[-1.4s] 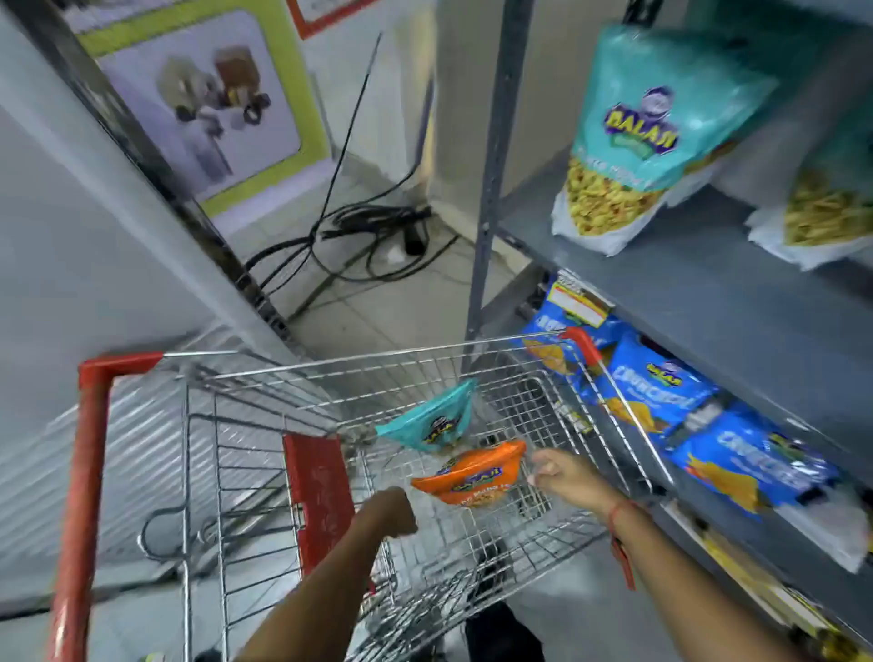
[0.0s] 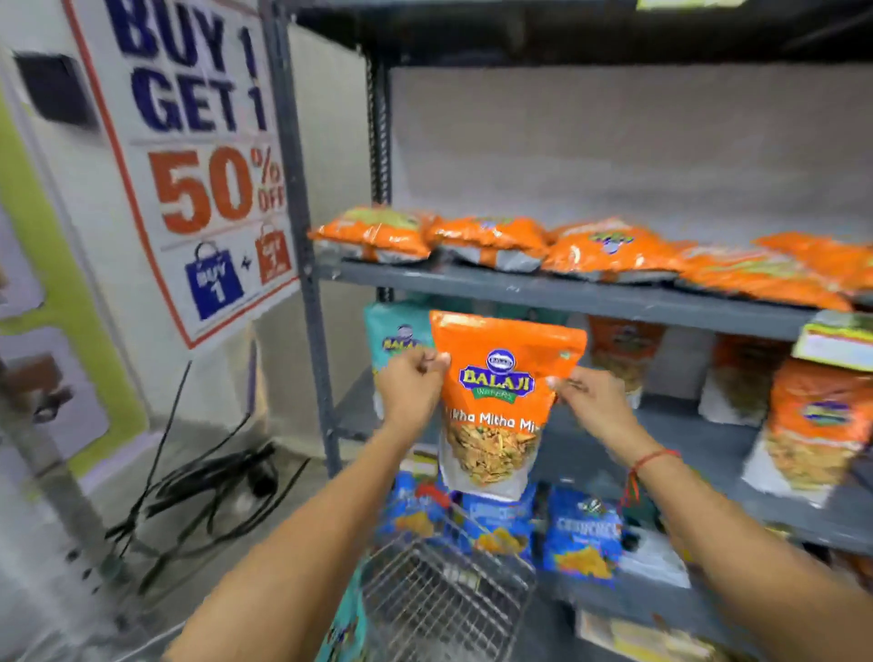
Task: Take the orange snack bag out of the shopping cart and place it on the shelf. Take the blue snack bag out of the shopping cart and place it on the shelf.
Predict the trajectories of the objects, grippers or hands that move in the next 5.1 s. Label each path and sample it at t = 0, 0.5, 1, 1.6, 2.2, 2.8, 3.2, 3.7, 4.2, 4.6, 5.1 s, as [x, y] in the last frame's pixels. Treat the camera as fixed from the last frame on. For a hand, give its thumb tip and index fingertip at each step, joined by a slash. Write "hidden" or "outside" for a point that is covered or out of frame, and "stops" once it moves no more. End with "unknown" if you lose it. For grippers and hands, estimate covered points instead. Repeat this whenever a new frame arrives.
orange Balaji Tikha Mitha Mix pouch: [496, 403] [583, 311] [606, 396] [640, 407] [658, 394] hidden hidden hidden [645, 401] stops
teal Balaji Khatta Mitha Mix pouch: [346, 625] [346, 625] [346, 625] [346, 625] [346, 625] [346, 625] [331, 629] [375, 579] [494, 408] [552, 365] [524, 381]
left hand: [445, 354]/[442, 375] [534, 227]/[532, 245] [572, 338]/[574, 347] [616, 369]/[618, 378] [553, 357]/[541, 354] [273, 653]/[268, 660] outside [331, 594]/[331, 598] [435, 370]/[435, 376] [498, 301]/[497, 307] [481, 342]/[479, 345]
right hand: [548, 381]/[555, 400] [664, 263]/[673, 288] [666, 363]/[664, 375] [689, 384]/[686, 391] [621, 339]/[634, 344] [383, 562]/[381, 536] [359, 604]/[367, 604] [412, 557]/[415, 564] [548, 382]/[559, 402] [616, 323]/[618, 338] [570, 355]/[571, 370]

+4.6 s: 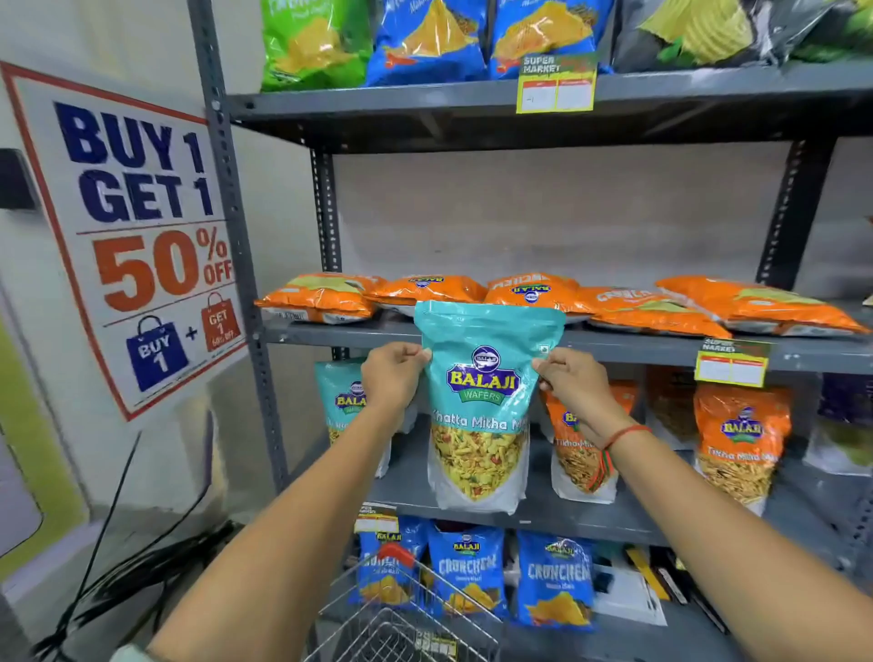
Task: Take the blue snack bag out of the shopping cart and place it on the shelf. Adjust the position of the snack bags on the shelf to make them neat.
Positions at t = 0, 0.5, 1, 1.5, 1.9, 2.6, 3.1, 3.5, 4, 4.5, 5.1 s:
teal Balaji Khatta Mitha Mix pouch: [482, 405] [467, 424] [471, 420] stops
left hand: [429, 350]/[428, 356] [425, 390]/[424, 393] [437, 400]/[437, 402] [468, 468]/[447, 456] [463, 473]/[447, 455] [557, 482]/[541, 469] [568, 481]/[553, 471] [577, 480]/[565, 472] [709, 505]/[685, 487] [719, 498]/[699, 484] [601, 502]/[581, 485]
right hand: [533, 362]/[535, 375] [507, 396]/[510, 409] [504, 405]/[501, 411] [484, 482]/[491, 457] [479, 481]/[488, 459] [617, 495]/[628, 478] [601, 490]/[604, 473] [625, 501]/[639, 483] [752, 510]/[782, 497] [743, 502]/[747, 482] [680, 512]/[719, 514]

